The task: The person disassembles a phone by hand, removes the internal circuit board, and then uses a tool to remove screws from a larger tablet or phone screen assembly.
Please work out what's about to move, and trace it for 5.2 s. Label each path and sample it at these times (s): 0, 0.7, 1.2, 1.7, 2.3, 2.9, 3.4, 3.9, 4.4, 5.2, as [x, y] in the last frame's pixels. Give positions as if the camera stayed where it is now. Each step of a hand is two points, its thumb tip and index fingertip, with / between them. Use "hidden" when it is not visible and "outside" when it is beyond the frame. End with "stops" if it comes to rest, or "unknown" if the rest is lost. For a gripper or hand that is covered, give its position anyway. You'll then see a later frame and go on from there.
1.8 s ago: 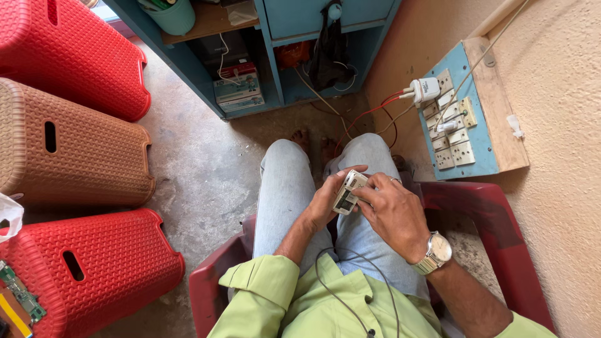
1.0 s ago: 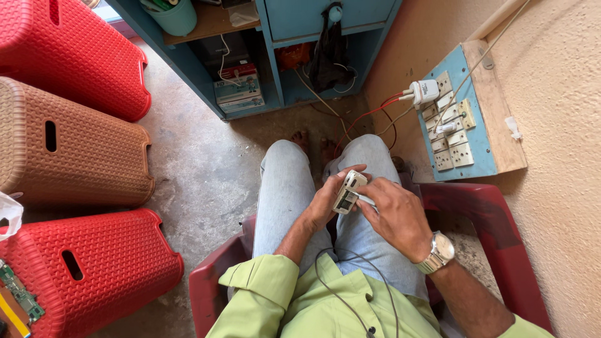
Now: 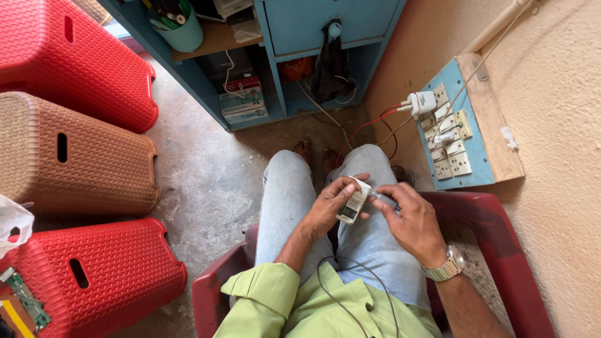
white flip phone: [353, 201] [385, 189] [371, 196] [337, 185] [343, 197] [349, 202] [353, 197] [354, 194] [340, 196] [334, 201]
small grey screwdriver: [385, 200] [406, 186] [391, 193] [382, 211] [383, 223] [420, 204] [424, 191] [423, 197] [398, 223] [381, 235]
left hand: [352, 184]/[359, 191] [38, 112]/outside [282, 148]/[272, 116] [334, 181]/[331, 155] [345, 204]/[340, 169] [331, 221]/[359, 201] [331, 184]/[335, 198] [332, 201]/[330, 172] [296, 164]/[320, 161] [299, 166]/[316, 158]
right hand: [377, 204]/[381, 192] [394, 192]/[389, 186] [381, 195]/[374, 193] [358, 221]/[364, 198] [358, 226]/[362, 217] [396, 195]/[401, 190] [406, 187]/[399, 177] [409, 197]/[400, 189] [381, 226]/[375, 214] [362, 242]/[357, 233]

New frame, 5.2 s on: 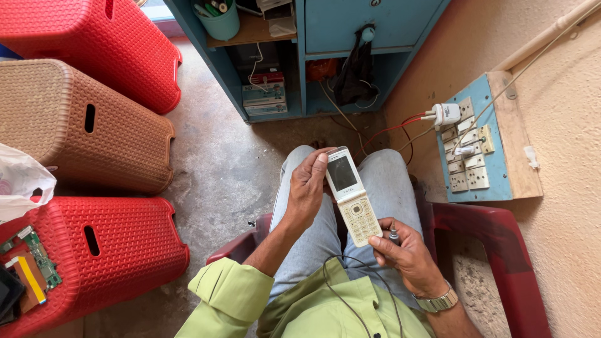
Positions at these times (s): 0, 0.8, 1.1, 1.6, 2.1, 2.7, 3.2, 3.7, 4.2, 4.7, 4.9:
white flip phone: [351, 196] [347, 200] [350, 198] [347, 200] [345, 189] [345, 187] [305, 152] [305, 150] [291, 147] [315, 155] [321, 157]
small grey screwdriver: [393, 236] [386, 241] [388, 240] [387, 241] [387, 239] [387, 235] [384, 177] outside hidden hidden hidden
left hand: [323, 157]/[339, 152] [331, 159]/[336, 159] [355, 182]/[338, 156] [318, 154]/[335, 164] [319, 164]/[353, 155] [317, 162]/[358, 153] [290, 145]/[321, 136] [296, 148]/[315, 136] [288, 143]/[297, 138] [316, 159]/[320, 144] [334, 176]/[326, 145]
right hand: [374, 240]/[369, 231] [365, 245]/[360, 234] [366, 244]/[362, 233] [368, 245]/[361, 233] [353, 247]/[364, 226] [363, 237]/[363, 221] [380, 184]/[380, 156] outside unknown

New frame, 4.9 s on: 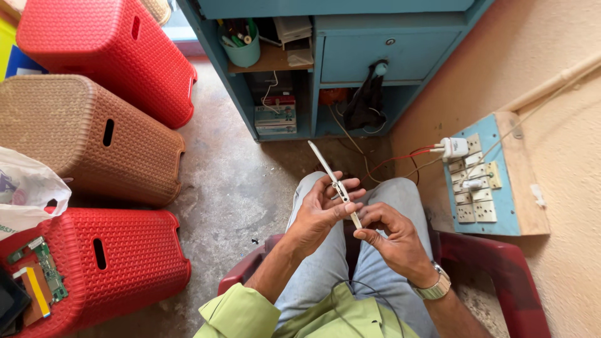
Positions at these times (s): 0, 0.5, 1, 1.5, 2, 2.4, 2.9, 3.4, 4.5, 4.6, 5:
white flip phone: [337, 185] [355, 199] [349, 202] [343, 200] [338, 198] [337, 198] [340, 199] [349, 206] stops
white phone back housing: hidden hidden [365, 213] [383, 218] [406, 229] [404, 232] [408, 244] hidden [401, 262] stops
green phone circuit board: hidden hidden hidden [356, 225] [346, 227] [336, 228] [339, 230] [346, 237] [347, 234] stops
black speaker module: hidden hidden [358, 208] [349, 206] [341, 206] [339, 208] [341, 209] [349, 216] [358, 217] [355, 219] [354, 234]
left hand: [350, 205]/[341, 173] [366, 233]/[362, 185] [362, 236]/[361, 188] [342, 226]/[356, 183] [330, 221]/[352, 182] [325, 198]/[355, 187] [321, 189]/[357, 187] [325, 196]/[360, 205] [326, 196]/[359, 208] [326, 196]/[363, 210] [328, 196]/[367, 209]
right hand: [357, 236]/[362, 229] [363, 217]/[361, 196] [364, 218]/[358, 196] [390, 203]/[376, 187] [422, 204]/[389, 197] [409, 210]/[396, 207] [405, 226]/[420, 218] [352, 235]/[359, 205] [359, 231]/[365, 208] [361, 229]/[367, 210] [365, 245]/[358, 232]

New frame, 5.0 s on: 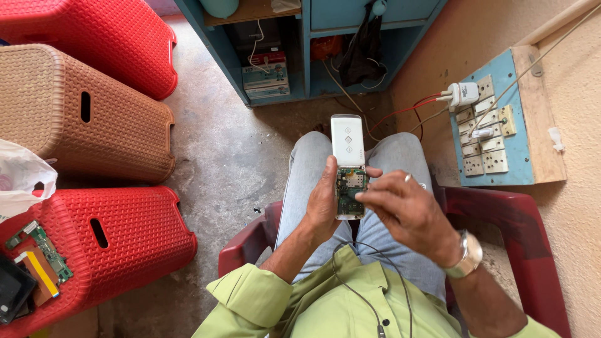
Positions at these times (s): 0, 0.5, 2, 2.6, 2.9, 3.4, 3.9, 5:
white flip phone: [349, 166] [348, 166] [337, 163] [332, 158] [340, 162] [342, 164] [345, 168] [351, 171]
green phone circuit board: [350, 192] [349, 190] [357, 186] [368, 184] stops
black speaker module: [358, 196] [353, 202] [363, 202] [394, 192] [401, 181] [395, 178] [396, 194] [393, 198]
left hand: [327, 159]/[370, 170] [322, 158]/[362, 157] [355, 184]/[357, 162] [332, 159]/[354, 160] [363, 184]/[355, 161] [363, 185]/[356, 163] [363, 185]/[355, 165] [363, 188]/[354, 156]
right hand: [370, 207]/[361, 194] [361, 223]/[355, 207] [364, 218]/[375, 201] [389, 197]/[392, 186] [394, 191]/[393, 181] [391, 193]/[391, 179] [384, 199]/[388, 185] [374, 193]/[378, 189]

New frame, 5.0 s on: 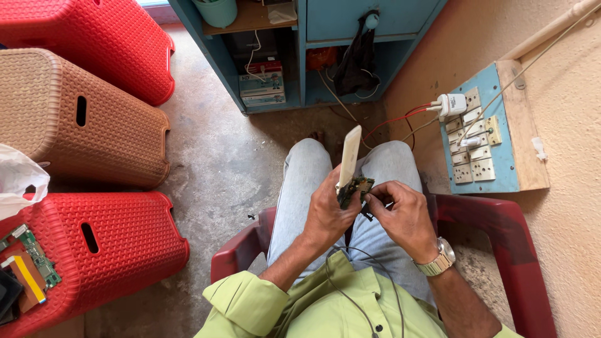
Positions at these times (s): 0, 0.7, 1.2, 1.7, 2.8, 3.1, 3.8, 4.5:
white flip phone: [347, 177] [351, 176] [335, 171] [349, 180] [346, 175] [345, 174] [349, 171] [353, 174]
white phone back housing: [410, 202] [410, 202] [410, 202] [415, 206] [418, 212] [417, 203] [403, 192] [374, 194]
green phone circuit board: [363, 191] [367, 200] [360, 196] [377, 206] [407, 210] [418, 212] stops
black speaker module: [387, 203] [383, 218] [443, 205] hidden hidden hidden hidden [395, 221]
left hand: [358, 192]/[350, 162] [362, 199]/[354, 167] [357, 193]/[347, 167] [372, 204]/[363, 181] [325, 166]/[366, 172] [326, 166]/[366, 175] [330, 170]/[364, 164] [351, 191]/[359, 154]
right hand: [368, 197]/[373, 194] [378, 203]/[378, 201] [445, 189]/[440, 186] [417, 209]/[416, 210] [422, 212]/[427, 209] [427, 207]/[428, 205] [399, 214]/[405, 202] [364, 216]/[371, 203]

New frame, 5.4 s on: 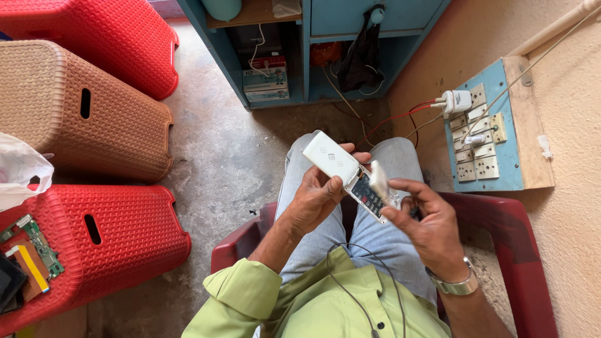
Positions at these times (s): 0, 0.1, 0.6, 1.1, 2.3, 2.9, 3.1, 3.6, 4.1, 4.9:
white flip phone: [349, 177] [348, 177] [350, 178] [354, 176] [355, 189] [368, 177] [373, 176] [378, 188] [369, 188] [356, 183]
white phone back housing: [381, 186] [396, 179] [383, 191] [374, 192] hidden hidden [396, 186] [380, 187] [371, 188] [398, 185]
black speaker module: [414, 213] [415, 214] [417, 215] [408, 218] [400, 235] [404, 227] [406, 224] [410, 216] [400, 221] [424, 220]
left hand: [336, 179]/[351, 144] [334, 180]/[349, 144] [340, 186]/[351, 149] [350, 189]/[355, 154] [329, 156]/[330, 147] [334, 165]/[332, 157] [343, 179]/[336, 169] [363, 192]/[376, 162] [331, 167]/[366, 156] [320, 160]/[353, 148]
right hand: [386, 213]/[391, 185] [398, 208]/[398, 183] [382, 217]/[391, 187] [373, 222]/[381, 193] [396, 203]/[368, 210] [406, 204]/[392, 197] [405, 207]/[404, 188] [375, 210]/[397, 177] [365, 210]/[393, 179] [389, 207]/[419, 183]

